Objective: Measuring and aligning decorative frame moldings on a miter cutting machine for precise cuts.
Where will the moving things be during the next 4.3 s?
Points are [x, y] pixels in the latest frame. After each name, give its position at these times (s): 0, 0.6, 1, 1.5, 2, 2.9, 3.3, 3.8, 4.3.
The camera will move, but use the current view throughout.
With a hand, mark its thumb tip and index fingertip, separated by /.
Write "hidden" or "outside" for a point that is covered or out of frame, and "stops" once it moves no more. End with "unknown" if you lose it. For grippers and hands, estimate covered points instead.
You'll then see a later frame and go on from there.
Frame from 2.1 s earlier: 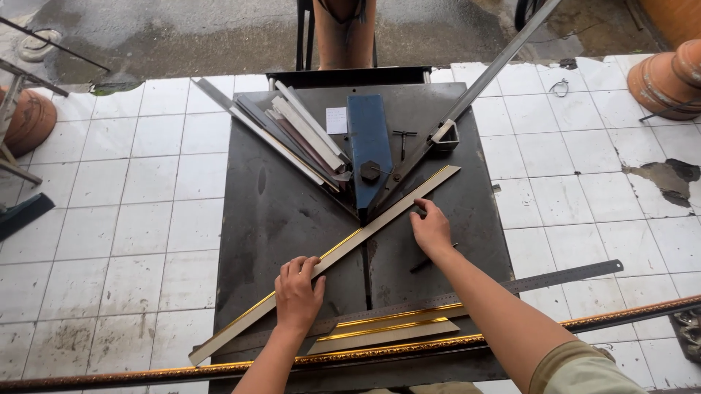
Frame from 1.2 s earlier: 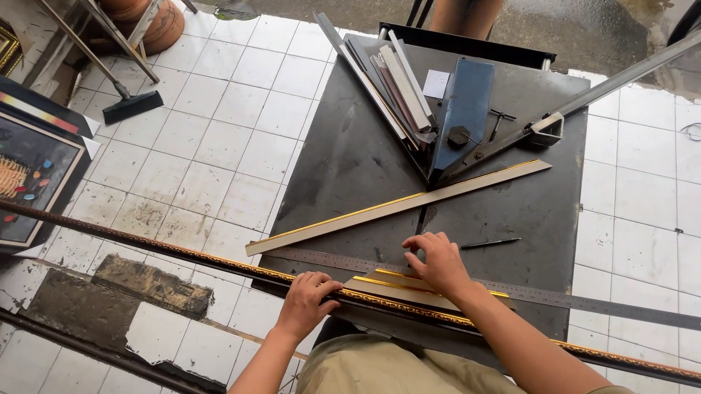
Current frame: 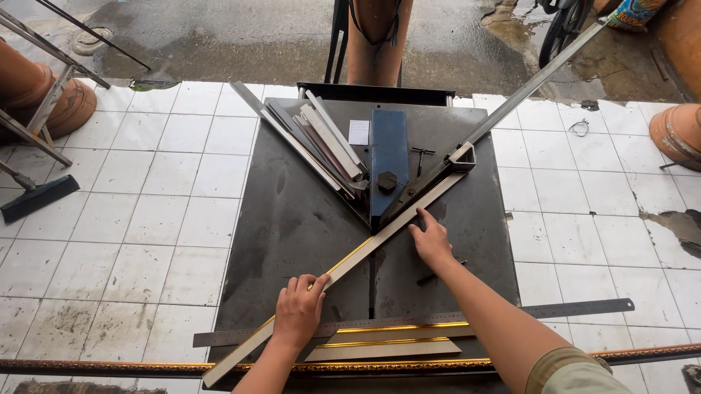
beige molding strip with gold edge: [348, 264] [338, 272] [343, 251] [350, 241] [354, 253] [358, 275] [361, 273] [359, 279] [354, 275]
long dark molding with ornate gold trim: [350, 367] [350, 367] [350, 367] [350, 367] [350, 367] [304, 350] [306, 347] [310, 350] [327, 348]
left hand: [319, 295]/[326, 279] [310, 293]/[319, 280] [302, 259]/[312, 248] [314, 245]/[319, 233] [326, 316]/[322, 301] [313, 363]/[322, 350] [312, 358]/[321, 345] [314, 363]/[323, 350] [325, 360]/[325, 343]
right hand: [413, 224]/[417, 209] [419, 233]/[422, 213] [418, 257]/[417, 240] [422, 248]/[422, 237] [412, 257]/[409, 243] [404, 264]/[388, 254] [403, 261]/[388, 253] [400, 264]/[388, 253] [417, 244]/[419, 232]

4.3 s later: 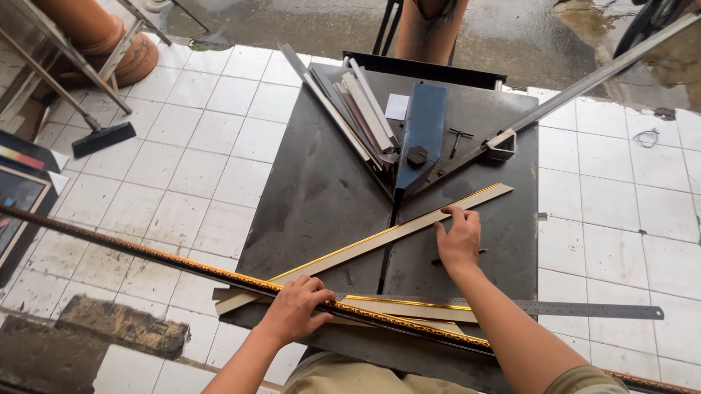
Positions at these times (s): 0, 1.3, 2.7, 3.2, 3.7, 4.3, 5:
beige molding strip with gold edge: [370, 244] [389, 220] [373, 214] [374, 214] [307, 273] [319, 250] [315, 237]
short mitered beige molding piece: hidden hidden hidden hidden [443, 189] [452, 238] [407, 286]
left hand: [330, 317]/[332, 301] [359, 249]/[361, 236] [366, 225]/[365, 223] [365, 225]/[365, 222] [350, 254]/[358, 242] [358, 245]/[368, 226] [347, 260]/[360, 260]
right hand: [439, 224]/[443, 212] [432, 205]/[444, 184] [429, 186]/[438, 171] [428, 185]/[437, 171] [423, 209]/[434, 192] [425, 237]/[425, 230] [427, 275]/[428, 275]

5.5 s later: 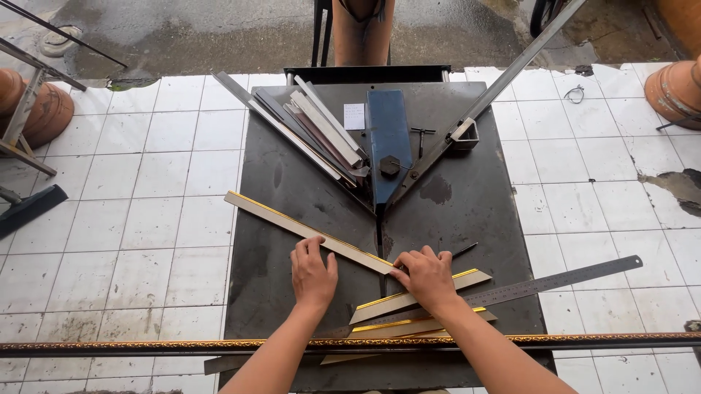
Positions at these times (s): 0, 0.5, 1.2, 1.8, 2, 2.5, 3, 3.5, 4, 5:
beige molding strip with gold edge: [310, 234] [325, 189] [325, 180] [329, 185] [329, 185] [326, 159] [326, 171] [326, 184] [323, 188] [323, 188]
tiny triangular molding offcut: hidden hidden hidden hidden hidden [389, 211] [389, 211] [391, 237] [546, 224] [572, 176]
left hand: [331, 258]/[324, 243] [354, 255]/[351, 217] [359, 244]/[350, 203] [358, 246]/[355, 209] [352, 244]/[355, 211] [348, 217]/[355, 184] [348, 233]/[355, 198] [350, 251]/[356, 213] [421, 265]/[425, 246] [522, 236]/[492, 215]
right hand: [394, 271]/[398, 267] [390, 245]/[397, 245] [422, 229]/[418, 212] [425, 236]/[417, 216] [427, 235]/[417, 216] [424, 211]/[415, 189] [424, 228]/[417, 202] [390, 244]/[398, 242] [531, 231]/[538, 232] [556, 177]/[549, 181]

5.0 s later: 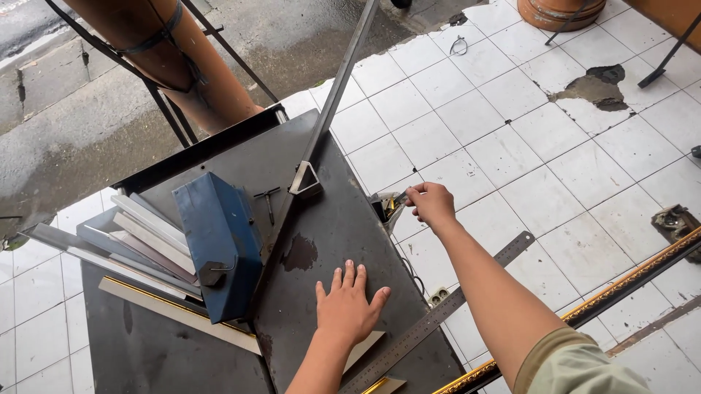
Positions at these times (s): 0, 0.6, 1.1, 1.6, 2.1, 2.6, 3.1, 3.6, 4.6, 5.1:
beige molding strip with gold edge: [181, 314] [181, 314] [183, 316] [223, 353] [277, 331] [267, 301] [273, 287] [271, 292] [272, 246] [286, 267]
small beige molding offcut: hidden hidden hidden hidden hidden hidden hidden hidden [226, 340] [235, 373]
left hand: [386, 287]/[360, 266] [263, 386]/outside outside outside/[189, 377] outside/[234, 379] [231, 384]/[222, 369] [233, 378]/[226, 364] outside/[230, 378] [222, 367]/[226, 352] outside/[235, 385]
right hand: [410, 191]/[408, 196] [329, 289]/[332, 297] [251, 359]/[255, 339] [295, 350]/[291, 325] [284, 346]/[288, 315] [253, 322]/[267, 284] [255, 296]/[271, 264] [256, 308]/[267, 271] [251, 285]/[260, 248] [261, 313]/[268, 275]

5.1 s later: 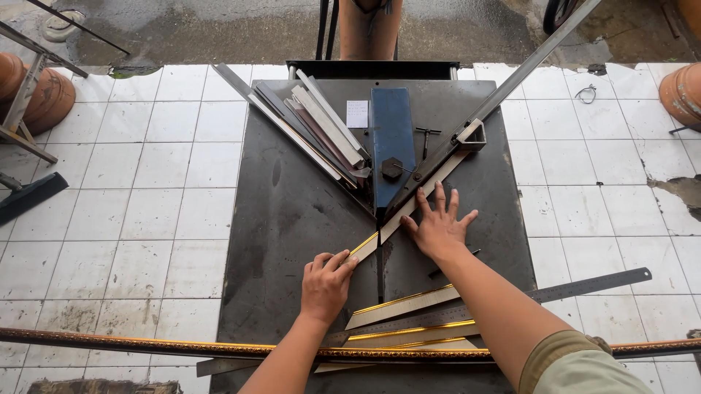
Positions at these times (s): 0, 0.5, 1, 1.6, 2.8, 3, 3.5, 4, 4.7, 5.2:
beige molding strip with gold edge: [423, 194] [408, 260] [406, 261] [406, 261] [406, 261] [406, 261] [409, 257] [399, 284] [412, 275] [427, 293]
short mitered beige molding piece: [412, 304] [412, 304] [412, 304] [412, 304] [412, 304] [412, 304] [425, 294] [415, 298] stops
small beige molding offcut: [360, 252] [320, 272] [435, 311] [590, 231] hidden hidden hidden hidden hidden hidden
left hand: [348, 269]/[356, 261] [303, 296]/[307, 278] [411, 329]/[426, 315] [497, 282]/[483, 309] unknown
right hand: [406, 216]/[419, 191] [391, 280]/[398, 260] [450, 296]/[446, 301] [614, 244]/[602, 235] [602, 188]/[590, 202] [619, 187]/[601, 201] [502, 279]/[493, 289] [438, 317]/[435, 313] [411, 270]/[400, 288] [388, 349]/[394, 342]

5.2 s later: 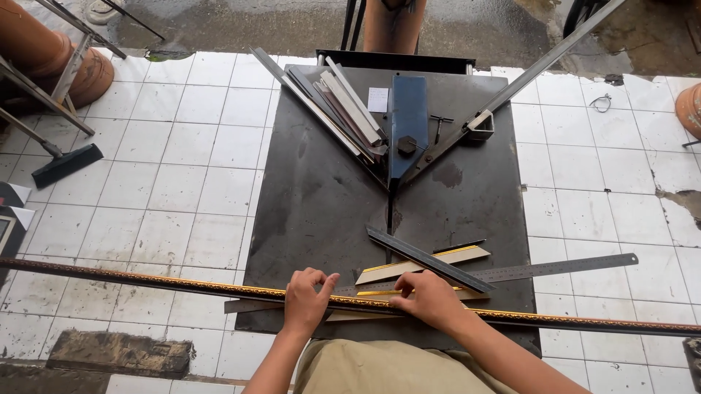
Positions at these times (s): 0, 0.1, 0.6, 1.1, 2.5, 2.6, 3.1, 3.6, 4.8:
beige molding strip with gold edge: [429, 260] [429, 260] [429, 260] [429, 260] [429, 260] [429, 260] [429, 260] [429, 260] [387, 239]
long dark molding with ornate gold trim: [361, 304] [361, 306] [372, 298] [414, 245] [500, 214] [496, 215] [530, 215] [554, 218] [543, 223]
left hand: [337, 276]/[327, 295] [347, 291]/[337, 294] [347, 309]/[328, 295] [310, 252]/[291, 245] [387, 221]/[391, 208] [387, 219]/[390, 207] [306, 216]/[310, 207] [381, 215]/[380, 210] [349, 241]/[361, 228]
right hand: [393, 300]/[399, 295] [394, 320]/[398, 303] [438, 312]/[431, 297] [539, 260]/[529, 249] [463, 219]/[457, 204] [458, 217]/[454, 205] [498, 219]/[499, 212] [514, 211]/[505, 200] [456, 221]/[459, 213]

